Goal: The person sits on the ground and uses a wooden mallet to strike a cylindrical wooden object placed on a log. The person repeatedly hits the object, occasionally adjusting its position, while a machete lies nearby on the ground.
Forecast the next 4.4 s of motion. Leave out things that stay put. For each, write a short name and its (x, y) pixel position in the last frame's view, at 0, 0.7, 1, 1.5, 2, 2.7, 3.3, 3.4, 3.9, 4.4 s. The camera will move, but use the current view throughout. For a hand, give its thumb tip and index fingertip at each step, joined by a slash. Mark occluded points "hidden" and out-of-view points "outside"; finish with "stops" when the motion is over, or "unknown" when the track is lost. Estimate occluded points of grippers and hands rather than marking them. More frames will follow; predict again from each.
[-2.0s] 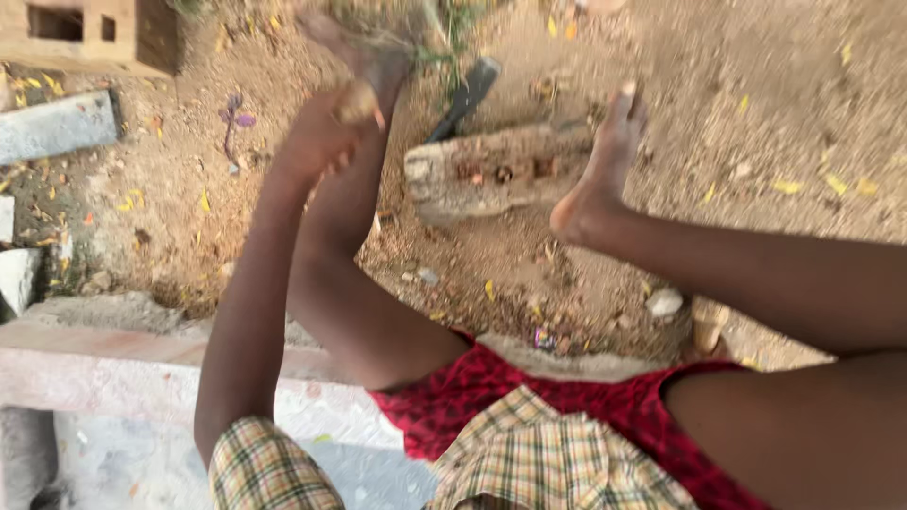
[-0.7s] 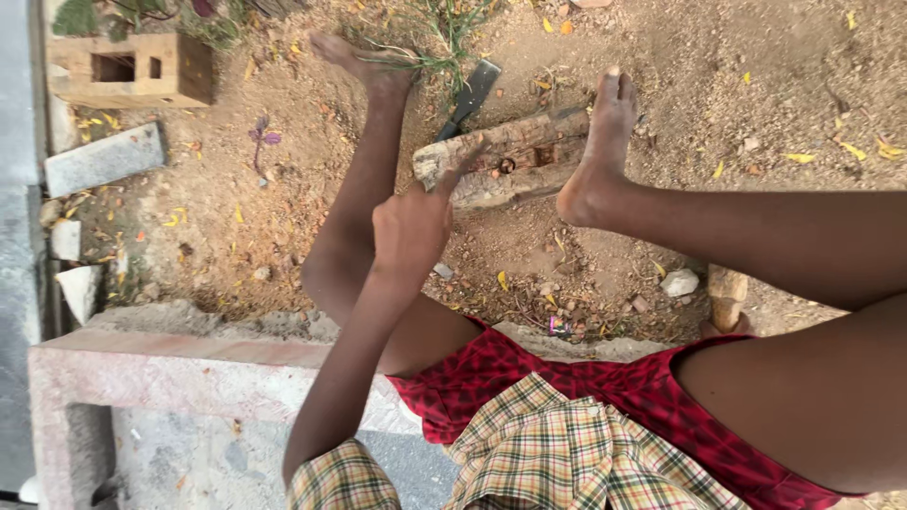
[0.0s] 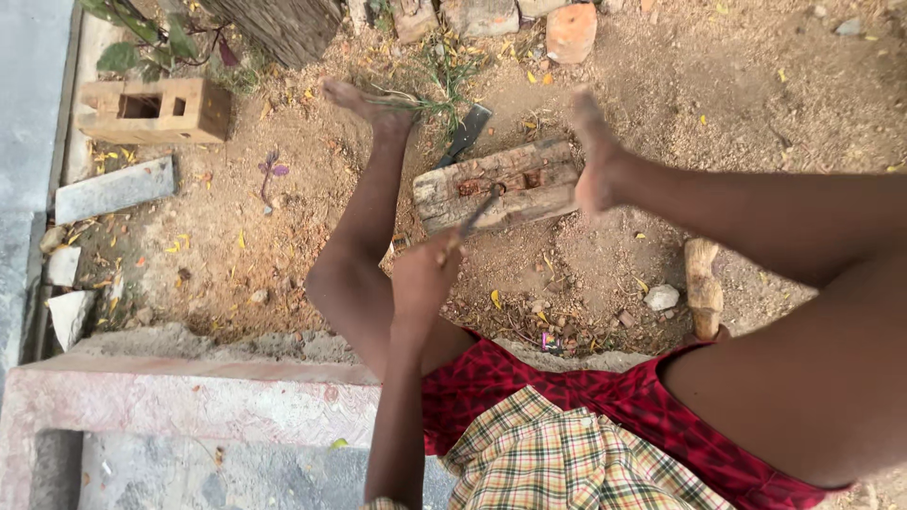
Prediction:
wooden-handled chisel with blue band: (459, 237) (507, 125) (521, 107) (547, 118) (567, 110) (580, 119) (595, 123) (599, 120) (597, 131) (600, 142)
wooden mallet: (703, 286) (766, 298) (799, 304) (858, 315) (821, 263) (808, 143) (732, 121) (744, 120) (759, 126) (737, 132)
left hand: (455, 247)/(460, 240) (519, 136)/(520, 102) (543, 122)/(545, 96) (570, 130)/(563, 101) (590, 122)/(584, 85) (606, 133)/(600, 112) (606, 137)/(601, 111) (606, 138)/(603, 108) (603, 148)/(598, 126) (600, 155)/(601, 137)
right hand: (575, 88)/(591, 125) (668, 187)/(665, 188) (676, 305)/(667, 300) (818, 328)/(821, 333) (828, 300)/(803, 306) (738, 211)/(760, 202) (688, 161)/(686, 164) (688, 156)/(688, 157) (702, 159)/(707, 166) (687, 173)/(691, 168)

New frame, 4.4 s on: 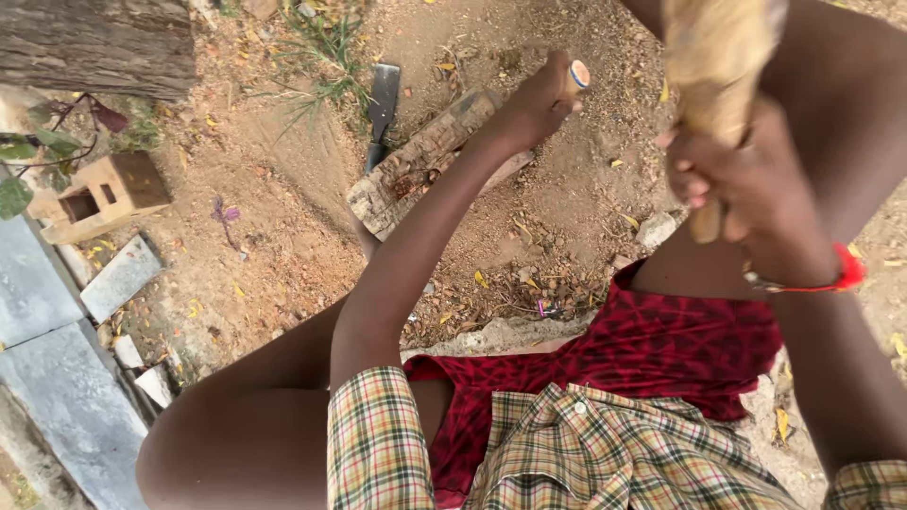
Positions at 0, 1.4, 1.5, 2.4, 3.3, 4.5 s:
wooden-handled chisel with blue band: (568, 85) (499, 128) (494, 131) (256, 394) (235, 486) hidden
wooden mallet: (717, 82) (591, 118) (607, 180) (602, 127) (588, 117) (579, 128)
left hand: (574, 102)/(567, 77) (552, 129)/(557, 89) (550, 142)/(559, 103) (61, 449)/(142, 471) outside unknown
right hand: (670, 147)/(674, 134) (608, 214)/(598, 195) (623, 238)/(609, 220) (595, 191)/(603, 181) (594, 181)/(598, 166) (583, 184)/(585, 163)

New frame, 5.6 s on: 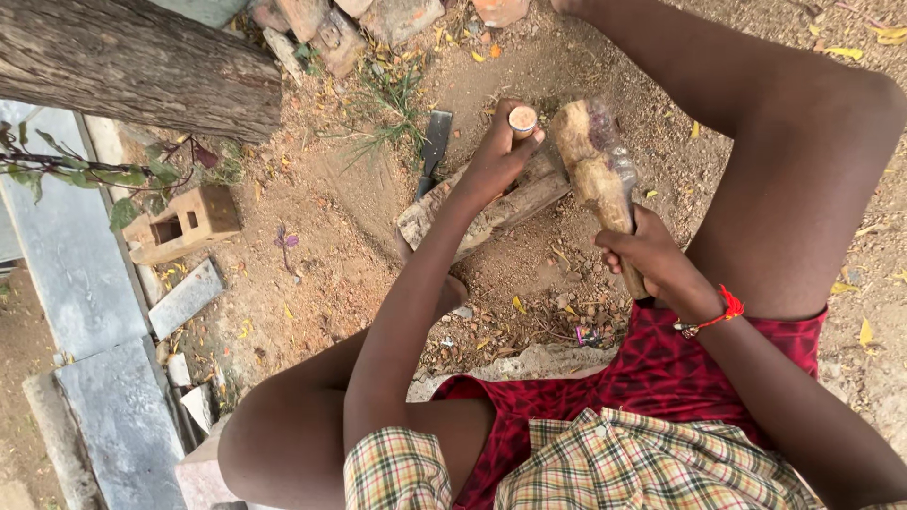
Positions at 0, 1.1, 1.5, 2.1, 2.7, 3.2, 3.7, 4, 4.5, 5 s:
wooden-handled chisel with blue band: (519, 130) (576, 102) (580, 106) (568, 116) (574, 124) (580, 117) (577, 109) (571, 122) (575, 119) (565, 116)
wooden mallet: (601, 184) (624, 180) (645, 177) (689, 158) (672, 160) (655, 167) (646, 169) (731, 146) (796, 126) (790, 141)
left hand: (543, 133)/(532, 117) (595, 115)/(585, 94) (597, 118)/(586, 92) (596, 127)/(588, 111) (602, 131)/(594, 124) (604, 127)/(600, 117) (601, 123)/(595, 115) (592, 134)/(587, 111) (600, 137)/(580, 129) (593, 126)/(572, 119)
right hand: (595, 239)/(600, 221) (609, 234)/(615, 224) (624, 231)/(631, 222) (645, 219)/(658, 196) (634, 215)/(647, 194) (623, 221)/(635, 202) (621, 224)/(629, 208) (678, 190)/(677, 186) (731, 144)/(734, 147) (739, 169)/(747, 131)

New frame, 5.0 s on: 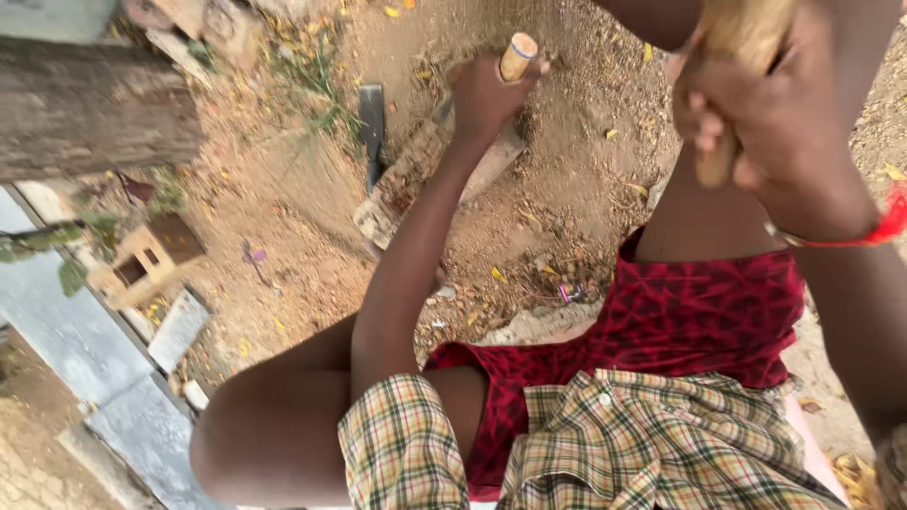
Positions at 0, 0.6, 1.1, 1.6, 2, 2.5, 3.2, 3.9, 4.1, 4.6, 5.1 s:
wooden-handled chisel with blue band: (510, 68) (497, 102) (490, 103) (490, 103) (490, 103) (490, 103) (542, 56) outside outside (398, 122) (409, 116)
wooden mallet: (740, 42) (697, 12) outside outside outside outside outside outside outside (624, 15) (589, 35)
left hand: (541, 73)/(519, 70) (521, 122)/(503, 84) (274, 215)/(256, 160) (284, 234)/(270, 186) (274, 230)/(262, 179) (311, 210)/(297, 171) (552, 51)/(537, 37) (559, 11)/outside (583, 1)/outside (434, 91)/(421, 83) (443, 95)/(425, 86)
right hand: (691, 86)/(693, 41) (644, 71)/(644, 95) (639, 113)/(633, 105) (633, 109)/(623, 112) (663, 54)/(654, 55) (679, 71)/(681, 59) (637, 91)/(642, 78) (641, 81)/(647, 68) (643, 75)/(647, 66) (628, 80)/(636, 75) (608, 100)/(619, 95)

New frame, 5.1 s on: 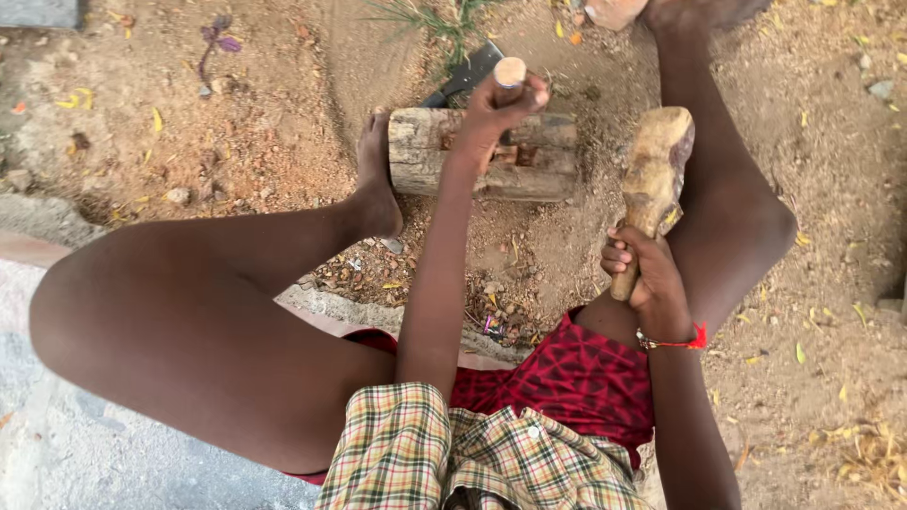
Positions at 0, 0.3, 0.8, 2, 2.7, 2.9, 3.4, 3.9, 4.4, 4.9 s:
wooden-handled chisel with blue band: (506, 89) (507, 100) (517, 97) (531, 101) (496, 67) (496, 70) (454, 82) (523, 61) (483, 65) (503, 31)
wooden mallet: (651, 187) (659, 173) (569, 119) (711, 162) (673, 204) (632, 178) (736, 142) (617, 186) (606, 185) (596, 188)
short log with carved slot: (482, 154) (482, 154) (482, 154) (482, 154) (455, 143) (454, 139) (467, 141) stops
left hand: (542, 108)/(533, 84) (538, 109)/(530, 100) (543, 111)/(535, 90) (577, 100)/(572, 94) outside/(525, 19) outside/(526, 24) outside/(448, 20) (546, 38)/(549, 55) (509, 44)/(511, 63) (533, 17)/(527, 42)
right hand: (616, 234)/(624, 238) (611, 245)/(617, 237) (546, 209)/(551, 183) (624, 253)/(636, 244) (588, 265)/(596, 265) (538, 231)/(546, 228) (611, 211)/(621, 206) (560, 242)/(567, 242) stops

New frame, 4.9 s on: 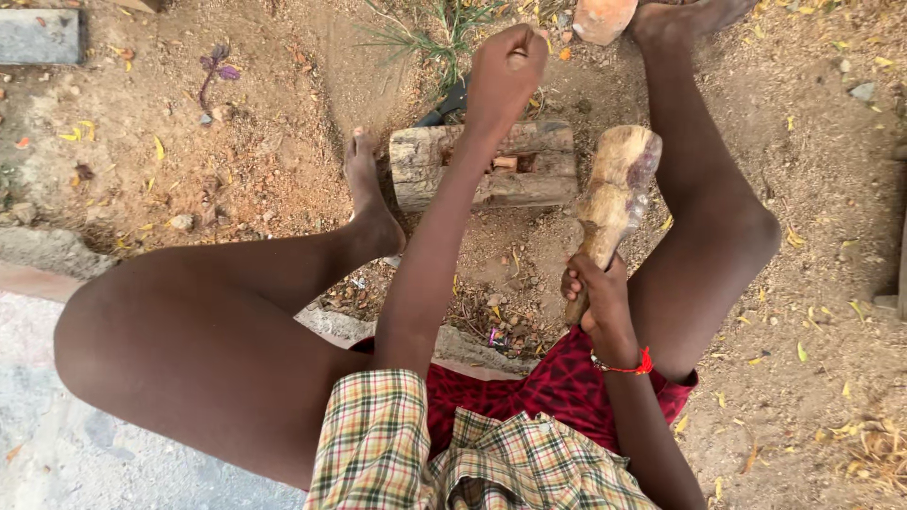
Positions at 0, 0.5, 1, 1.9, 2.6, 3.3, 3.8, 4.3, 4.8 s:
wooden-handled chisel with blue band: (514, 65) (453, 177) (417, 127) (530, 101) (528, 108) (584, 131) stops
wooden mallet: (612, 208) (614, 215) (608, 217) (594, 221) (598, 212) (670, 234) (718, 251) (716, 249) (659, 219)
left hand: (543, 50)/(537, 73) (530, 173)/(500, 167) (472, 77)/(460, 90) (568, 107)/(560, 90) (558, 129)/(547, 108) (603, 159)/(607, 124) (595, 158)/(600, 119) (594, 173)/(595, 141) (589, 171)/(593, 143)
right hand: (574, 260)/(581, 259) (577, 259)/(584, 262) (576, 260)/(581, 264) (565, 261)/(573, 266) (569, 260)/(578, 264) (604, 289)/(613, 283) (632, 301)/(644, 303) (631, 297)/(641, 306) (607, 261)/(614, 261)

